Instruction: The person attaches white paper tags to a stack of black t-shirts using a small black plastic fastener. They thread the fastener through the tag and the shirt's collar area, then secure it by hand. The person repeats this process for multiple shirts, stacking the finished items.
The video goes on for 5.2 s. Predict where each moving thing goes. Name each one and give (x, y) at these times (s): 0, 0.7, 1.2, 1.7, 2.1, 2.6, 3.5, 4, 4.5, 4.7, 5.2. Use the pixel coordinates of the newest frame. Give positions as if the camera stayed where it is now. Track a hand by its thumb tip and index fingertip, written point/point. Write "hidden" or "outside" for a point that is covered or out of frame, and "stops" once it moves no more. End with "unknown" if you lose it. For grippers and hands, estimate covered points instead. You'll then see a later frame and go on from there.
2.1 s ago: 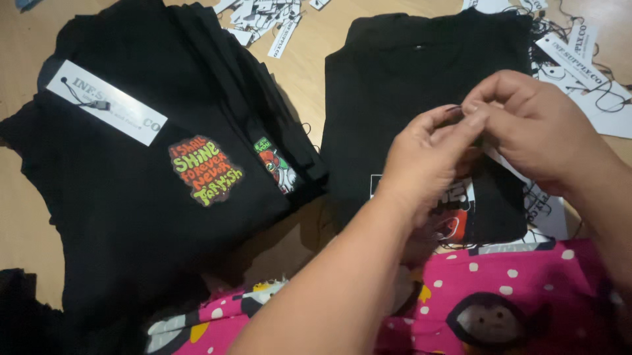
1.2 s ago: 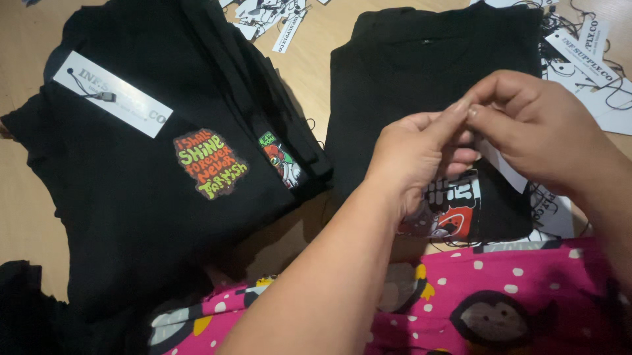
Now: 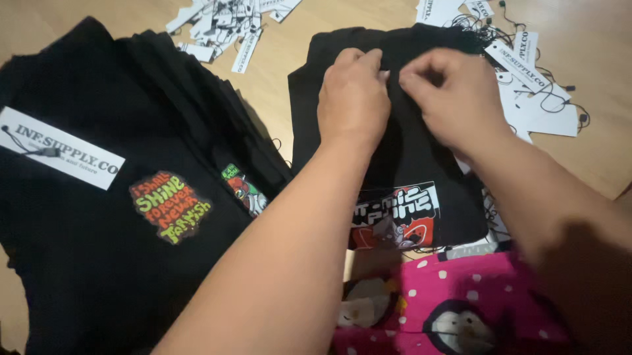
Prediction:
white paper tag with black string fastener: (462, 163) (450, 148) (459, 151) (460, 177) (456, 192) (425, 231) hidden hidden hidden hidden hidden
black t-shirt with Atomic Punk print: (393, 150) (396, 145) (396, 150) (404, 170) (406, 176) (401, 186) (405, 184) (393, 179) (396, 176) (397, 174) (395, 179)
left hand: (381, 73)/(376, 80) (382, 65)/(376, 61) (382, 72)/(382, 75) (390, 83)/(391, 99) (402, 87)/(391, 101) (408, 159)/(395, 117) (404, 157)/(402, 118) (395, 148)/(377, 106) (384, 157)/(369, 118) (379, 142)/(369, 116) (387, 137)/(377, 115)
right hand: (408, 76)/(402, 79) (401, 57)/(399, 56) (402, 64)/(404, 66) (418, 84)/(414, 83) (415, 104)/(413, 102) (434, 151)/(427, 145) (422, 138)/(414, 139) (408, 131)/(403, 128) (408, 126)/(401, 130) (401, 128)/(395, 128) (384, 135)/(382, 128)

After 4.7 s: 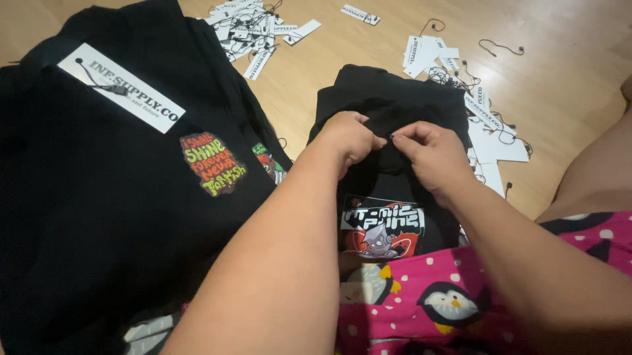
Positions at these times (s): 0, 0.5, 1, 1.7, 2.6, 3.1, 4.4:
left hand: (380, 146)/(370, 126) (389, 140)/(378, 125) (383, 133)/(369, 122) (386, 135)/(371, 123) (367, 138)/(349, 125) (369, 139)/(352, 125) (372, 147)/(354, 130)
right hand: (399, 136)/(393, 136) (387, 138)/(386, 132) (387, 144)/(382, 138) (377, 143)/(377, 134) (376, 146)/(375, 142) (370, 151)/(372, 145) (373, 151)/(373, 147)

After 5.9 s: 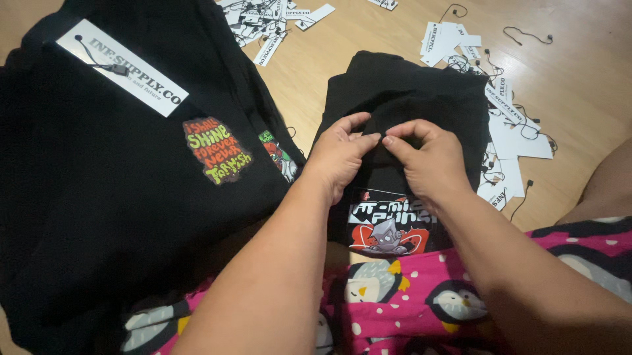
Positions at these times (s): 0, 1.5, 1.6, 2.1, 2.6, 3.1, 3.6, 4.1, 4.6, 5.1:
white paper tag with black string fastener: hidden hidden hidden (420, 168) (453, 216) (433, 166) (430, 178) (409, 170) stops
left hand: (376, 136)/(364, 117) (375, 112)/(377, 119) (385, 112)/(389, 115) (405, 142)/(404, 153) (401, 146)/(396, 157) (401, 146)/(397, 155) (406, 137)/(401, 151) (394, 122)/(400, 135) (397, 134)/(390, 105) (406, 129)/(400, 114)
right hand: (389, 141)/(388, 131) (380, 142)/(381, 137) (386, 148)/(386, 142) (409, 169)/(414, 156) (429, 164)/(427, 165) (441, 121)/(461, 109) (434, 153)/(419, 145) (405, 137)/(409, 133) (401, 145)/(404, 136) (411, 134)/(419, 129)

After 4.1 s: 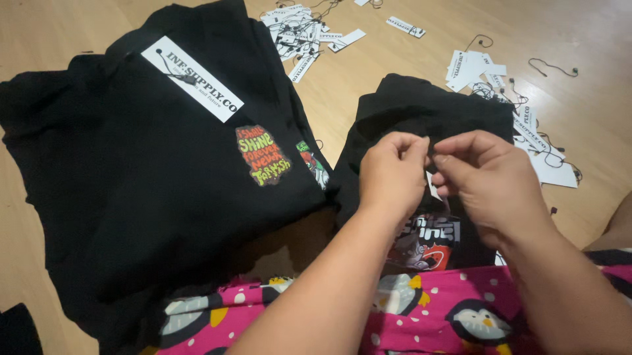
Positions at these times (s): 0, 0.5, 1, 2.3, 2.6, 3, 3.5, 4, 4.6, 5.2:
left hand: (424, 141)/(429, 154) (427, 152)/(419, 125) (436, 149)/(429, 134) (430, 152)/(426, 170) (430, 150)/(425, 170) (430, 150)/(429, 164) (434, 141)/(435, 150) (431, 141)/(435, 149) (434, 140)/(436, 149) (436, 146)/(436, 155)
right hand: (435, 156)/(438, 153) (430, 163)/(433, 155) (440, 153)/(448, 150) (440, 159)/(438, 149) (437, 162)/(436, 151) (436, 163)/(438, 151) (438, 151)/(440, 143) (435, 154)/(438, 151) (444, 152)/(434, 145) (442, 146)/(448, 140)

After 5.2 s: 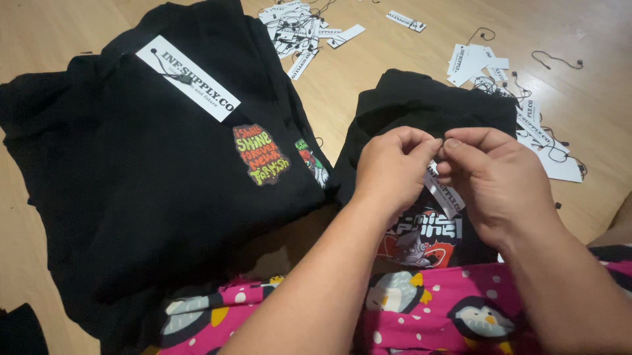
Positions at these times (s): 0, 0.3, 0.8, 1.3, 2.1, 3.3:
left hand: (436, 143)/(437, 152) (434, 139)/(437, 149) (432, 145)/(433, 157) (430, 132)/(435, 146) (434, 136)/(434, 146) (444, 125)/(449, 137)
right hand: (443, 143)/(448, 136) (439, 153)/(444, 149) (434, 156)/(435, 150) (439, 152)/(431, 140) (438, 148)/(446, 149) (463, 131)/(465, 135)

